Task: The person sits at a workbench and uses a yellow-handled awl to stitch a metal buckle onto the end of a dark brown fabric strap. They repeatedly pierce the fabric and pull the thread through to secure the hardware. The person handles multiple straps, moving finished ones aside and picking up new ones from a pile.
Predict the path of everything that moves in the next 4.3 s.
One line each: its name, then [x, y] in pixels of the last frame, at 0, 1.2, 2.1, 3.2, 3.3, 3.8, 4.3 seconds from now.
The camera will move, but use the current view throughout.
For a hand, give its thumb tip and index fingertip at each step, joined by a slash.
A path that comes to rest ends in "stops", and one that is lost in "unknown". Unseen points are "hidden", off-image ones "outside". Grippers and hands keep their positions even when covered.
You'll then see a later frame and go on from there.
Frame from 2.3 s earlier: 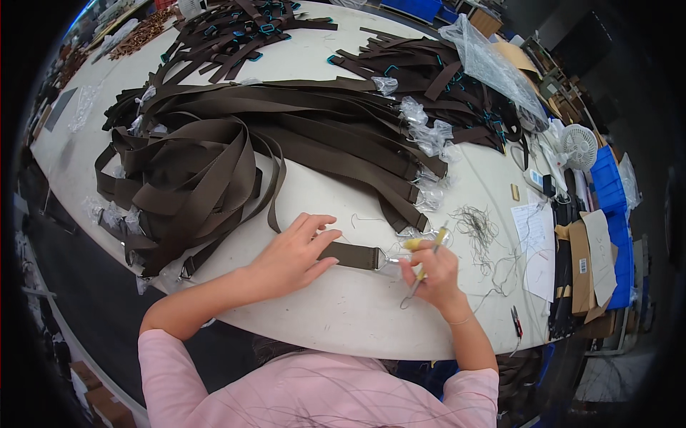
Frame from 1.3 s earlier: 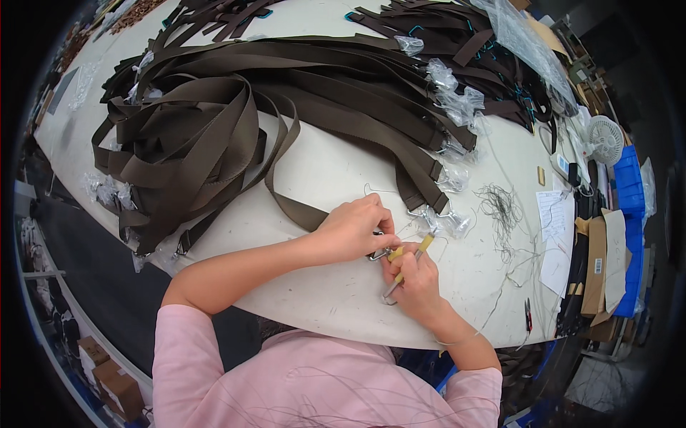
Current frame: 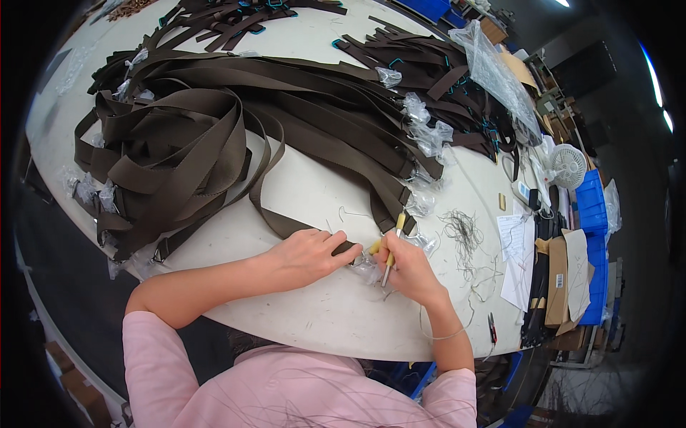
yellow-handled corded tool: [393, 248] [383, 286] [383, 285] [406, 252] stops
left hand: [326, 262]/[354, 246] [337, 255]/[362, 240] [358, 240]/[357, 240] [360, 238]/[354, 239] stops
right hand: [384, 261]/[388, 256] [367, 291]/[371, 289] [369, 291]/[371, 285] [407, 229]/[384, 255] [401, 231]/[379, 256] [397, 232]/[377, 257] [406, 230]/[384, 255]

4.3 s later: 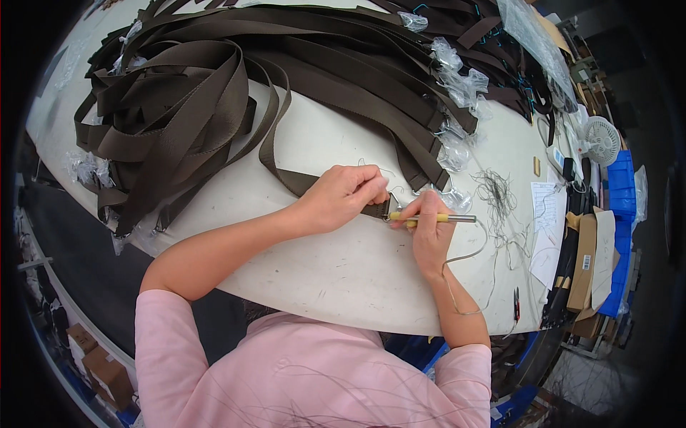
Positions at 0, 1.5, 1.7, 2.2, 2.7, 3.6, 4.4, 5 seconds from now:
yellow-handled corded tool: [431, 217] [428, 211] [426, 212] [427, 211] [433, 193] [435, 192] [426, 192] [424, 192]
left hand: [382, 191]/[377, 195] [360, 205]/[371, 200] [361, 205]/[372, 200] [364, 199]/[373, 195] [368, 180]/[368, 179] [364, 172]/[367, 169] [353, 195]/[364, 190] [356, 190]/[363, 188]
right hand: [436, 189]/[410, 217] [427, 183]/[404, 212] [424, 184]/[402, 211] [430, 182]/[408, 210] [436, 165]/[414, 189] [441, 165]/[418, 190] [425, 165]/[403, 191] [421, 164]/[399, 189]

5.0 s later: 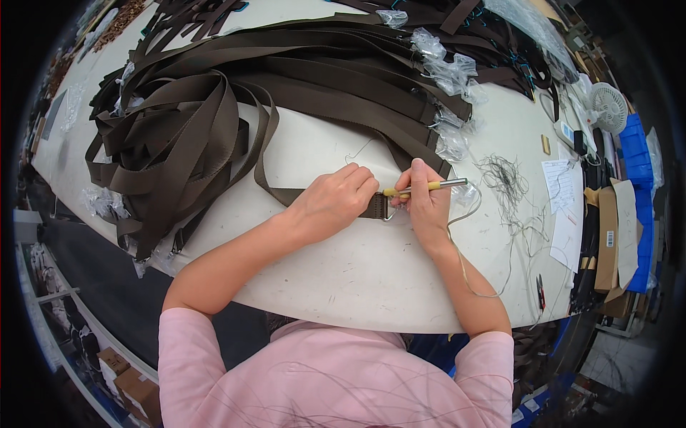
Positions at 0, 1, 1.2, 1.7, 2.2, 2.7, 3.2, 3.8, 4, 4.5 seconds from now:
yellow-handled corded tool: [424, 187] [421, 187] [422, 187] [424, 187] [420, 211] [412, 258] [453, 218] [438, 216] [436, 215] [441, 220]
brown strap with metal clasp: [263, 183] [259, 182] [260, 181] [260, 183] [260, 180] [272, 181] stops
left hand: [357, 194]/[363, 192] [360, 183]/[358, 180] [360, 182]/[358, 180] [358, 177]/[358, 169] [353, 214]/[361, 202] [366, 240]/[374, 215] [390, 212]/[385, 210] [389, 209]/[382, 208] [388, 208]/[381, 208] [349, 213]/[374, 199]
right hand: [416, 159]/[399, 188] [411, 159]/[397, 185] [412, 159]/[398, 185] [417, 159]/[401, 181] [397, 201]/[398, 194] [386, 261]/[389, 248] [468, 194]/[435, 217] [441, 190]/[417, 214] [441, 190]/[416, 214] [453, 192]/[425, 222]

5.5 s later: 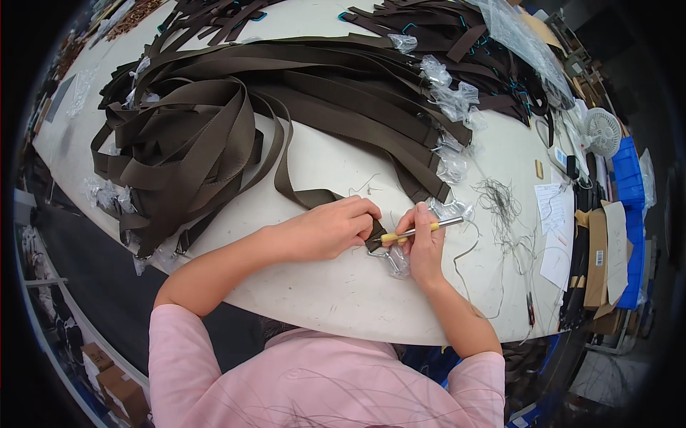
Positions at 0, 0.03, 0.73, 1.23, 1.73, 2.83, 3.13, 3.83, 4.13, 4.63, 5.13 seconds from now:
yellow-handled corded tool: [422, 229] [422, 229] [416, 229] [446, 222] [436, 225] [433, 225] [432, 225] [441, 231] [435, 232] [438, 232] [448, 229]
left hand: [358, 245]/[358, 237] [357, 245]/[357, 237] [359, 235]/[362, 223] [360, 232]/[371, 214] [364, 248]/[383, 222] [365, 245]/[382, 223] [365, 247]/[383, 223] [365, 242]/[381, 230] [367, 245]/[378, 231] [373, 238]/[368, 232] [376, 239]/[378, 228]
right hand: [421, 202]/[400, 233] [420, 202]/[400, 232] [412, 205]/[395, 232] [448, 198]/[427, 226] [438, 200]/[418, 225] [429, 201]/[412, 224] [429, 201]/[412, 224] [446, 204]/[425, 231] [441, 204]/[420, 232] [444, 206]/[422, 234] [456, 203]/[436, 229]

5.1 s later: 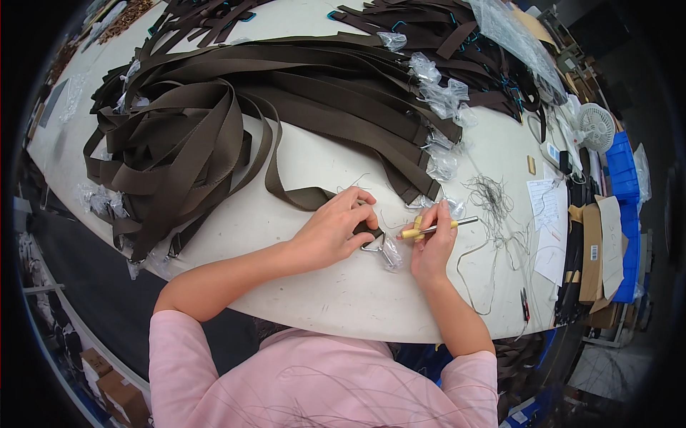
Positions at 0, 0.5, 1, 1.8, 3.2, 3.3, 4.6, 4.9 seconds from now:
yellow-handled corded tool: [439, 227] [429, 230] [427, 230] [414, 229] [465, 226] [464, 230] [442, 240] [502, 239]
brown strap with metal clasp: [274, 187] [273, 188] [273, 187] [277, 188] [275, 144] [165, 207] hidden hidden
brown strap with metal clasp: [363, 133] [363, 133] [363, 133] [363, 133] [363, 133] [363, 133] [339, 112] [252, 177]
left hand: [367, 238]/[369, 227] [362, 235]/[360, 232] [363, 233]/[365, 224] [368, 226]/[360, 229] [243, 206]/[289, 211] [82, 222]/[101, 207] [388, 144]/[399, 137] [295, 229]/[306, 221]
right hand: [446, 200]/[427, 227] [433, 203]/[412, 232] [430, 203]/[410, 231] [412, 202]/[394, 230] [459, 210]/[451, 201] [453, 216]/[445, 212] [427, 239]/[441, 234] [479, 228]/[492, 230]

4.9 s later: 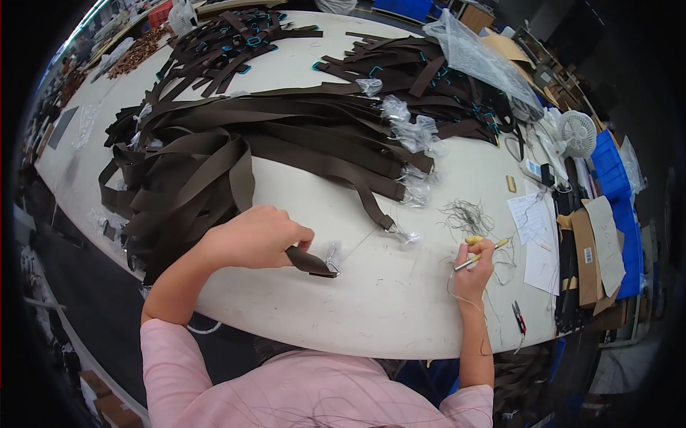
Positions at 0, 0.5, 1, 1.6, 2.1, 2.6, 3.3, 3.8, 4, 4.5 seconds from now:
yellow-handled corded tool: [481, 255] [360, 255] [362, 261] [401, 273] [400, 252] [388, 271] [388, 249] [382, 258] [379, 263] [390, 264]
brown strap with metal clasp: [249, 210] [252, 208] [260, 214] [266, 216] [268, 212] [270, 214] [264, 212] [266, 207] [268, 204] [280, 209]
left hand: [286, 255]/[295, 249] [302, 274]/[312, 263] [310, 278]/[328, 256] [328, 264]/[339, 242] [351, 253]/[343, 251] [327, 268]/[341, 248] [341, 255]/[339, 248] [344, 257]/[340, 241] [342, 257]/[337, 248] [342, 263]/[339, 251]
right hand: [458, 247]/[470, 248] [346, 273]/[350, 258] [347, 277]/[355, 266] [369, 278]/[384, 275] [405, 253]/[386, 238] [368, 271]/[369, 262] [360, 245]/[374, 250] [355, 254]/[369, 258] [354, 258]/[367, 262] [363, 261]/[377, 266]

